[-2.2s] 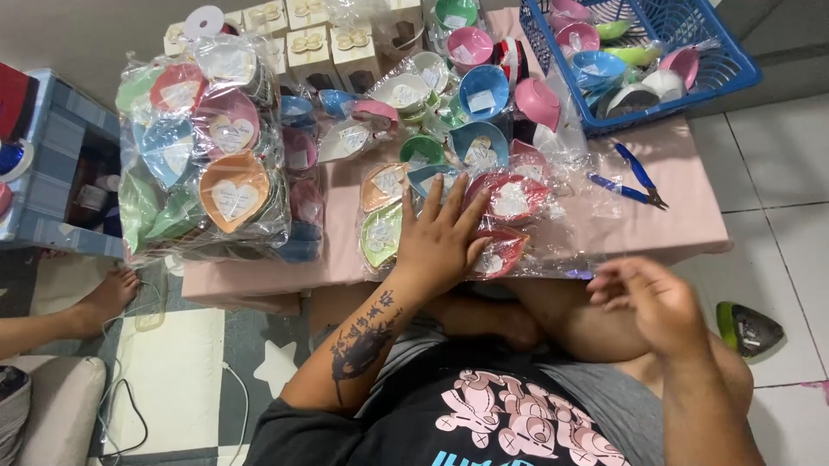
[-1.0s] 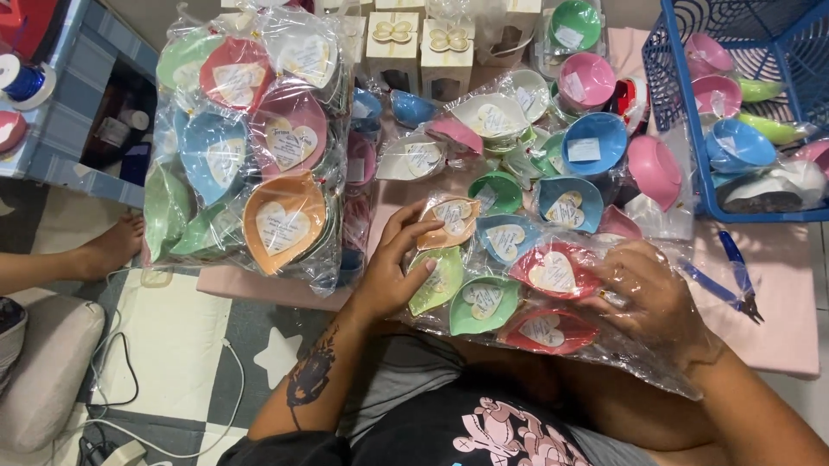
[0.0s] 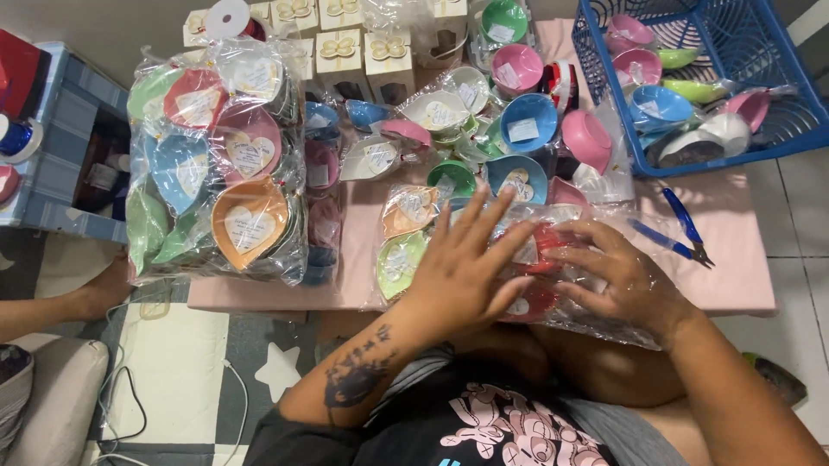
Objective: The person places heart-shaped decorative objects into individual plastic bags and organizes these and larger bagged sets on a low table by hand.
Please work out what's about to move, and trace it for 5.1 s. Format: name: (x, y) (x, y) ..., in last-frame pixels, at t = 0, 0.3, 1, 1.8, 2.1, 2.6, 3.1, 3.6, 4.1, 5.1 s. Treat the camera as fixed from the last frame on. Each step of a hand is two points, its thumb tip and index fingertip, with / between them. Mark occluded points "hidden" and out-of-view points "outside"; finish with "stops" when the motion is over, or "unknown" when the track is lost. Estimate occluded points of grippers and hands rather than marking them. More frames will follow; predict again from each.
clear bag of colorful leaf-shaped dishes: (473, 252) (471, 254) (485, 260) (515, 273) (567, 282) (508, 255) (518, 234) (525, 239) (496, 257) (504, 253)
left hand: (533, 281)/(535, 220) (557, 279)/(554, 219) (603, 278)/(604, 225) (596, 198)/(581, 190) (514, 193)/(497, 208) (504, 238)/(480, 142) (444, 168)/(473, 106) (489, 152)/(510, 144) (542, 186)/(525, 199) (494, 211)/(501, 149)
right hand: (556, 287)/(546, 253) (715, 301)/(645, 257) (579, 347)/(562, 331) (631, 304)/(612, 303) (752, 247)/(704, 250) (669, 188)/(639, 186) (584, 174)/(597, 153) (659, 174)/(652, 166) (610, 278)/(595, 255) (568, 201)/(558, 170)

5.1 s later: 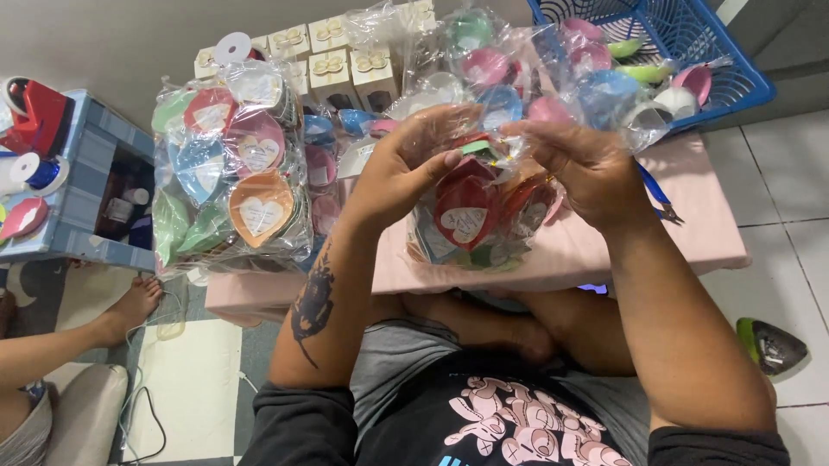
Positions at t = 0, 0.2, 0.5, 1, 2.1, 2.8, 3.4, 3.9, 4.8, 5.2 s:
clear bag of colorful leaf-shaped dishes: (482, 201) (476, 197) (474, 197) (471, 201) (480, 213) (478, 209) (438, 270) (445, 254) stops
wrapped plain pink dish: (549, 111) (549, 111) (549, 111) (549, 111) (549, 111) (549, 111) (549, 111) (549, 111) (641, 60) (642, 61)
left hand: (467, 159)/(468, 110) (447, 136)/(461, 119) (431, 139)/(456, 128) (409, 164)/(393, 196) (415, 237)/(389, 184) (457, 216)/(434, 170) (407, 235)/(365, 200) (456, 246)/(439, 210) (455, 246)/(438, 205) (452, 245)/(436, 203)
right hand: (530, 151)/(519, 127) (539, 147)/(527, 126) (530, 171)/(526, 156) (555, 182)/(553, 196) (547, 225)/(552, 222) (537, 205)/(529, 202) (478, 228)/(480, 234) (515, 171)/(523, 157) (634, 63)/(658, 28) (539, 122)/(534, 127)

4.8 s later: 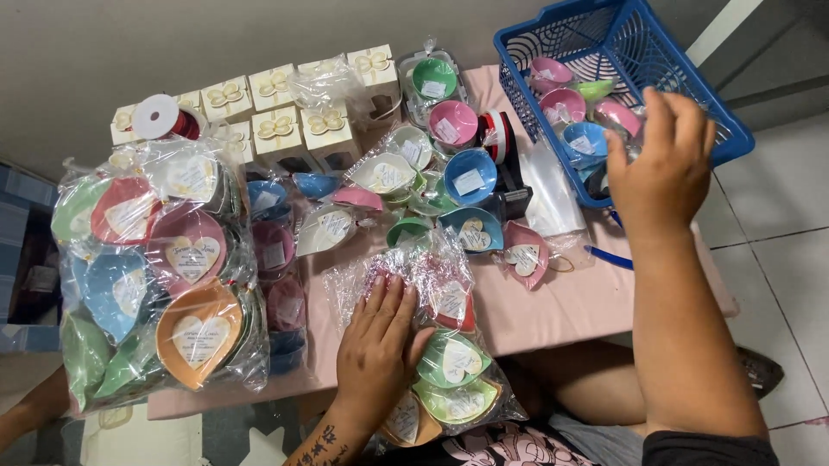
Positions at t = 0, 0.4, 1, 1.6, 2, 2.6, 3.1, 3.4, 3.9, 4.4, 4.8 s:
left hand: (436, 335)/(413, 292) (432, 335)/(410, 293) (432, 335)/(410, 293) (431, 335)/(410, 294) (431, 333)/(409, 294) (436, 320)/(410, 292) (423, 336)/(408, 311) (423, 338)/(407, 316) (422, 339)/(404, 316) (419, 339)/(403, 306) (420, 335)/(407, 305)
right hand: (615, 131)/(641, 98) (516, 188)/(511, 189) (515, 186)/(509, 192) (522, 209)/(519, 214) (519, 213)/(517, 216) (512, 233)/(510, 224) (437, 307)/(433, 296) (425, 310)/(419, 301) (427, 313)/(413, 288) (430, 310)/(425, 291) (434, 309)/(443, 288)

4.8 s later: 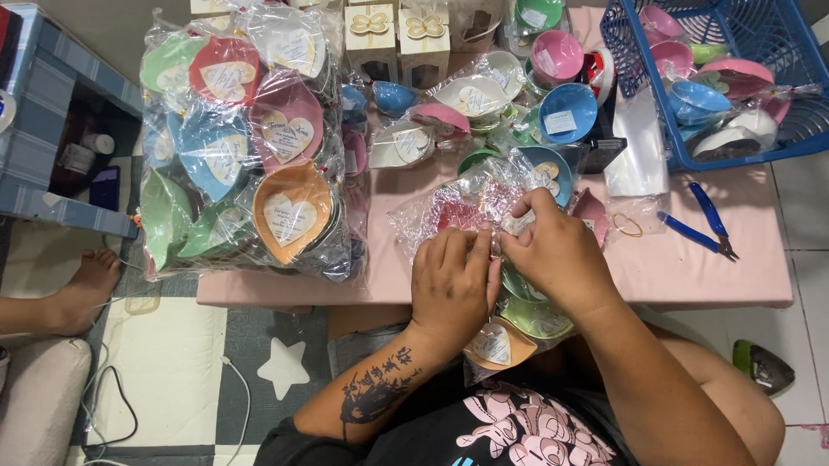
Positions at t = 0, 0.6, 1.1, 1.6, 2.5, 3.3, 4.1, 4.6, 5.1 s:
clear bag of colorful leaf-shaped dishes: (492, 268) (503, 276) (502, 283) (590, 143) outside outside stops
clear plastic bag: (434, 5) (434, 5) (434, 5) (434, 5) hidden outside (645, 198) (590, 242) (591, 233)
left hand: (498, 260)/(487, 228) (490, 292)/(499, 255) (460, 342)/(436, 288) (401, 350)/(408, 346) (389, 338)/(386, 335) (390, 343)/(399, 333) (427, 378)/(434, 376) (554, 240)/(561, 228) (515, 230)/(554, 199)
right hand: (508, 240)/(521, 221) (544, 280)/(565, 249) (539, 323)/(563, 259) (655, 189)/(655, 129) outside outside (700, 209)/(699, 143) (620, 261)/(652, 232) (629, 248)/(633, 263)

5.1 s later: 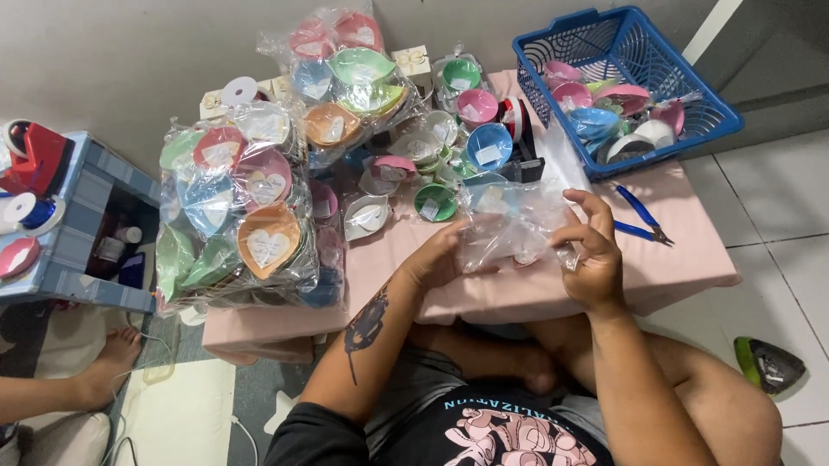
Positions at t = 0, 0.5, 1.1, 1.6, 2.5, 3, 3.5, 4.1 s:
clear plastic bag: (516, 227) (502, 223) (497, 235) (503, 234) (573, 239) (565, 243) (560, 247) (517, 312)
left hand: (455, 235)/(494, 211) (452, 211)/(447, 213) (479, 237)/(474, 209) (486, 250)/(487, 225) (461, 216)/(467, 217) (461, 215)/(465, 217) (464, 219)/(467, 213) (412, 274)/(421, 269)
right hand: (547, 233)/(551, 245) (614, 255)/(592, 228) (506, 238)/(506, 238) (516, 234)/(515, 230) (678, 244)/(689, 227) (651, 251)/(660, 236) (640, 241)/(642, 235) (624, 284)/(600, 267)

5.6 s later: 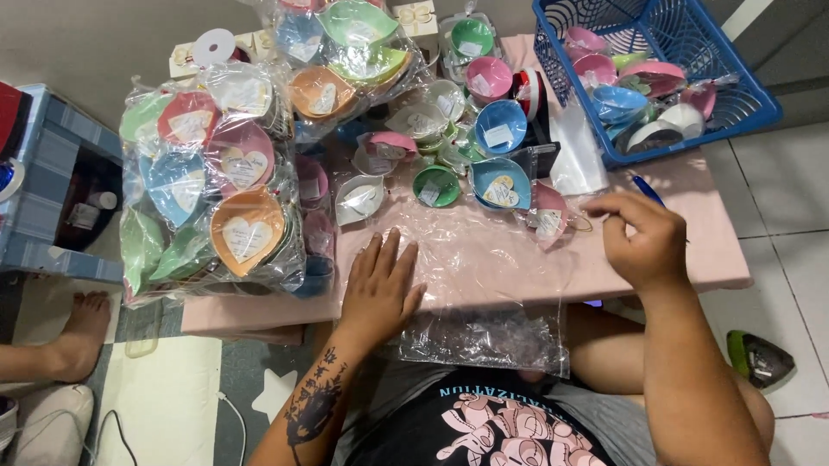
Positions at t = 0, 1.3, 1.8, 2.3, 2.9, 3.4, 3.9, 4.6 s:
clear plastic bag: (473, 285) (475, 286) (476, 287) (476, 284) (476, 276) (451, 279) (492, 280) (487, 289)
blue leaf dish with heart label: (500, 186) (549, 212) (592, 198) (532, 301) (463, 272) (494, 288) (470, 258) (485, 289)
pink leaf dish with heart label: (548, 216) hidden (578, 202) hidden hidden hidden (452, 250) (462, 262)
left hand: (422, 286)/(413, 242) (427, 284)/(419, 243) (428, 284)/(419, 244) (429, 287)/(419, 245) (421, 279)/(420, 241) (498, 293)/(506, 285) (538, 360)/(549, 316) (422, 261)/(392, 209)
right hand: (621, 216)/(586, 207) (547, 217)/(551, 173) (589, 195)/(608, 157) (534, 293)/(556, 280) (488, 268)/(485, 241) (510, 280)/(513, 262) (505, 261)/(517, 246) (495, 247)/(529, 228)

